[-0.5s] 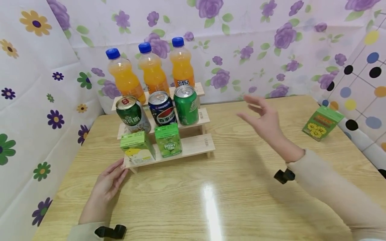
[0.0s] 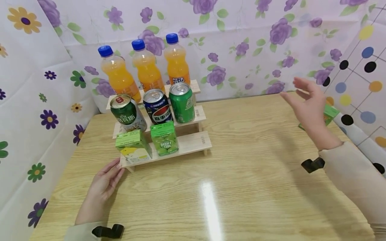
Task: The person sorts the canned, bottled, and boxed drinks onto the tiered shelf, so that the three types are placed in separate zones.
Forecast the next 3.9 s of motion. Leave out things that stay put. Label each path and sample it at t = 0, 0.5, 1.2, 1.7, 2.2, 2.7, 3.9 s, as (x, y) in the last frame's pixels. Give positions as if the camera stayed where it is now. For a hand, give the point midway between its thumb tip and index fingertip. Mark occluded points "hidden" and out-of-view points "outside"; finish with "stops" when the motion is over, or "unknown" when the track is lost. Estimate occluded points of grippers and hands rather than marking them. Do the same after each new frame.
green drink carton with yellow flowers: (326, 115) (326, 115) (317, 120) (316, 122) (303, 120) (278, 118) (203, 128)
right hand: (282, 87) (320, 92) (321, 110) (318, 113) (305, 109) (282, 108) (207, 117)

